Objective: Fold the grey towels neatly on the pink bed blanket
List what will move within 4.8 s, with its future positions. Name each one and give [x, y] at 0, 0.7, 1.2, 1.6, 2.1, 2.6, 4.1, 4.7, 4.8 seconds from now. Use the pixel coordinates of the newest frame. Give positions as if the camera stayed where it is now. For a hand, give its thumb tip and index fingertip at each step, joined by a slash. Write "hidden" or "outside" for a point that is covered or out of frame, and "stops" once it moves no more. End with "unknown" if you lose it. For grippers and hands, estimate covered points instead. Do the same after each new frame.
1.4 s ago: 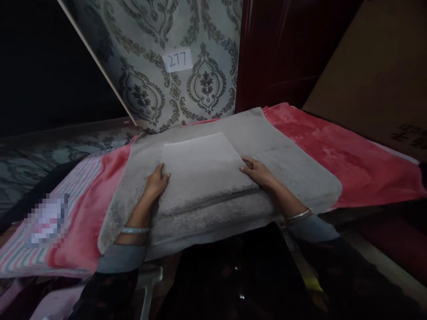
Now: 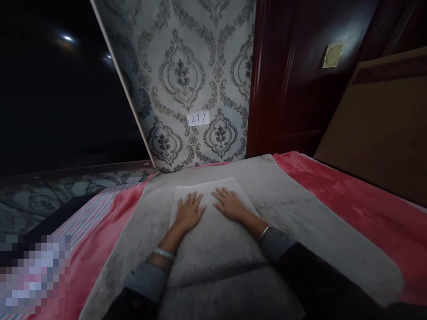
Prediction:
left hand: [204, 205]/[202, 194] [184, 202]/[177, 196] [194, 214]/[192, 200] [189, 224]/[188, 211] unknown
right hand: [213, 203]/[210, 194] [231, 208]/[231, 197] [239, 222]/[238, 206] [257, 228]/[253, 212] [259, 260]/[254, 233] [270, 239]/[262, 220] [218, 256]/[209, 236] [215, 195]/[215, 184] [217, 195]/[217, 186]

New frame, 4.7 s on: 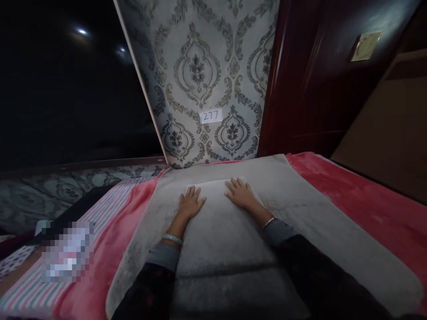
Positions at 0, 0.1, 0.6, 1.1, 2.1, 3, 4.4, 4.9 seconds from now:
folded grey towel: [219, 222] [219, 222] [219, 222] [219, 222] [219, 222] [219, 222] [219, 222] [230, 222]
left hand: [204, 198]/[199, 189] [204, 198]/[198, 189] [200, 197]/[192, 190] [219, 208]/[217, 195] [205, 236]/[202, 220] [243, 277]/[244, 255] [235, 266]/[243, 247] [231, 262]/[241, 245]
right hand: [226, 192]/[225, 182] [227, 193]/[228, 183] [230, 192]/[233, 184] [230, 219]/[229, 204] [244, 241]/[240, 222] [224, 210]/[219, 200] [278, 233]/[274, 217] [275, 244]/[272, 238]

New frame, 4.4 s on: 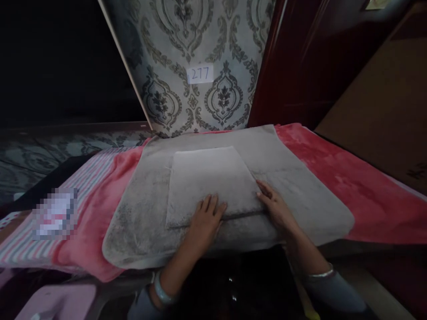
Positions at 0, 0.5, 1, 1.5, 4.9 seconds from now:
left hand: [217, 218]/[225, 204] [214, 215]/[224, 202] [208, 210]/[218, 199] [206, 218]/[217, 208] unknown
right hand: [256, 191]/[254, 180] [252, 198]/[250, 195] [236, 201]/[237, 199] [257, 202]/[250, 200] [251, 178]/[244, 163]

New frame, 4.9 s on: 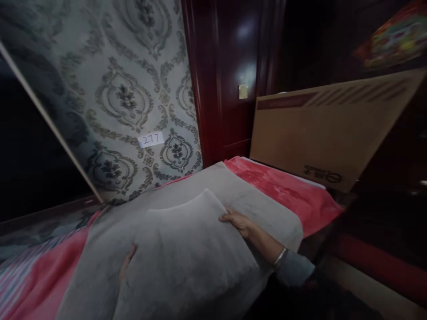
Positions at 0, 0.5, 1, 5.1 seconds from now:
folded grey towel: [183, 256] [292, 201] outside hidden
right hand: [223, 221]/[213, 208] [372, 190]/[350, 169] outside unknown

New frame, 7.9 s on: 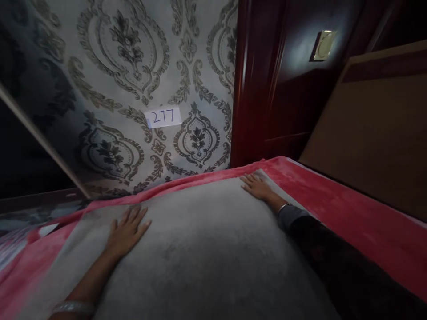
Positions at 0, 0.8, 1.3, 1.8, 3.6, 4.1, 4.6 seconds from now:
right hand: [242, 186]/[240, 178] [288, 210]/[282, 199] [283, 298]/[267, 263] outside/[335, 285] unknown

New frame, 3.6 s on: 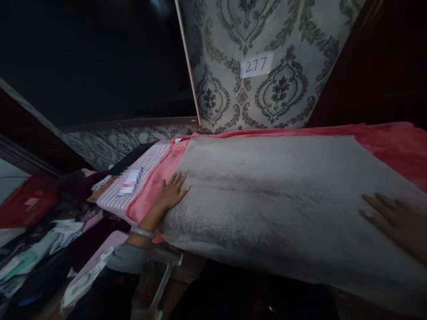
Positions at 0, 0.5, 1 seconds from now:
left hand: [186, 187]/[184, 176] [236, 179]/[234, 167] [203, 158]/[195, 153]

